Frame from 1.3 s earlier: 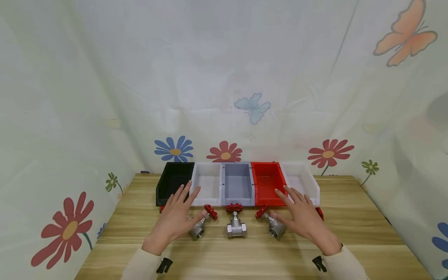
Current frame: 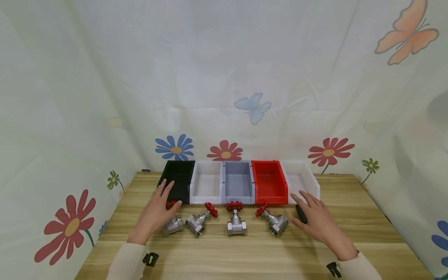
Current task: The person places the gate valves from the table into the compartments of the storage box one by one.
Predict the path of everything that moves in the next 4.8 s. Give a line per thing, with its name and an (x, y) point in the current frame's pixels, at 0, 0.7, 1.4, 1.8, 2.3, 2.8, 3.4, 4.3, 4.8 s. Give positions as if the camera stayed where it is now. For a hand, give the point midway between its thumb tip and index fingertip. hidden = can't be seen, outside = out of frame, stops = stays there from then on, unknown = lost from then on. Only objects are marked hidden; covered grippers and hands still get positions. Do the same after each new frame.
left hand: (174, 190) (162, 187) (160, 186) (159, 184) (159, 186) stops
right hand: (285, 205) (288, 210) (291, 212) (292, 210) (293, 209) (292, 210) (293, 211) (295, 216) (298, 219)

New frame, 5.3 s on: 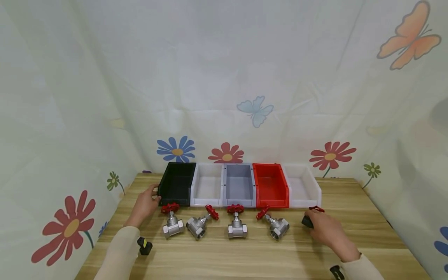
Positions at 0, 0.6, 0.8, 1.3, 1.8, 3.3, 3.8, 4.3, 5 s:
black gate valve with red handwheel: (310, 219) (308, 213) (308, 210) (306, 202) (306, 194) (301, 182) (300, 184) (298, 186) (296, 189)
right hand: (302, 222) (298, 216) (300, 213) (299, 205) (299, 198) (295, 186) (293, 187) (290, 189) (290, 191)

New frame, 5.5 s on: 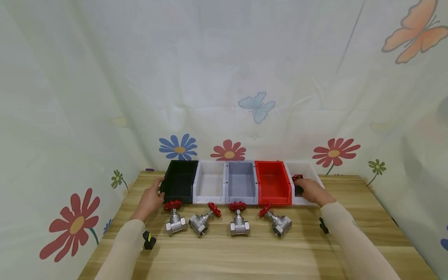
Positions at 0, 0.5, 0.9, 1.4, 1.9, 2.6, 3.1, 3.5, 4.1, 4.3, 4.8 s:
right hand: (290, 187) (290, 186) (292, 180) (295, 178) (296, 182) (287, 195) (283, 203) (277, 210) (269, 219) (268, 222) (269, 226)

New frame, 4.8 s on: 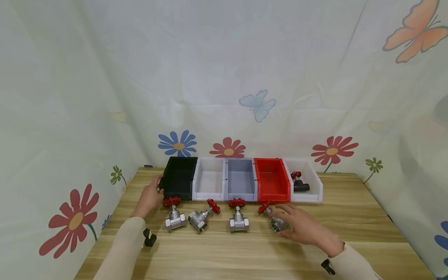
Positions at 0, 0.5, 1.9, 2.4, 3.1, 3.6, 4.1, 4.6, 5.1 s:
silver gate valve with red handwheel: (276, 219) (276, 219) (274, 218) (274, 218) (274, 218) (274, 218) (276, 218) (277, 216) (278, 210)

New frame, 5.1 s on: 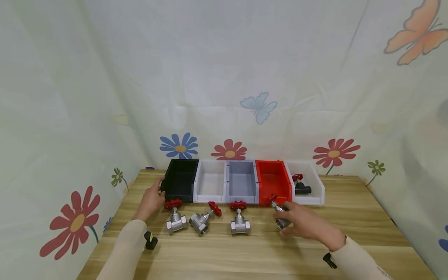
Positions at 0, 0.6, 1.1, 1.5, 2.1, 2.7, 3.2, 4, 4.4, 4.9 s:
silver gate valve with red handwheel: (280, 213) (279, 202) (279, 193) (278, 186) (277, 178) (276, 175) (275, 173) (272, 176) (271, 178) (269, 179)
right hand: (271, 225) (270, 214) (269, 206) (267, 198) (264, 188) (263, 183) (261, 180) (261, 181) stops

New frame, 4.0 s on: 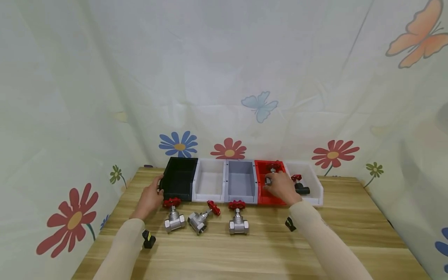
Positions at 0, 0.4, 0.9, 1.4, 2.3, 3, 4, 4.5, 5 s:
right hand: (260, 181) (258, 183) (257, 183) (258, 185) (258, 185) (260, 181) (271, 177) (271, 184) (267, 191)

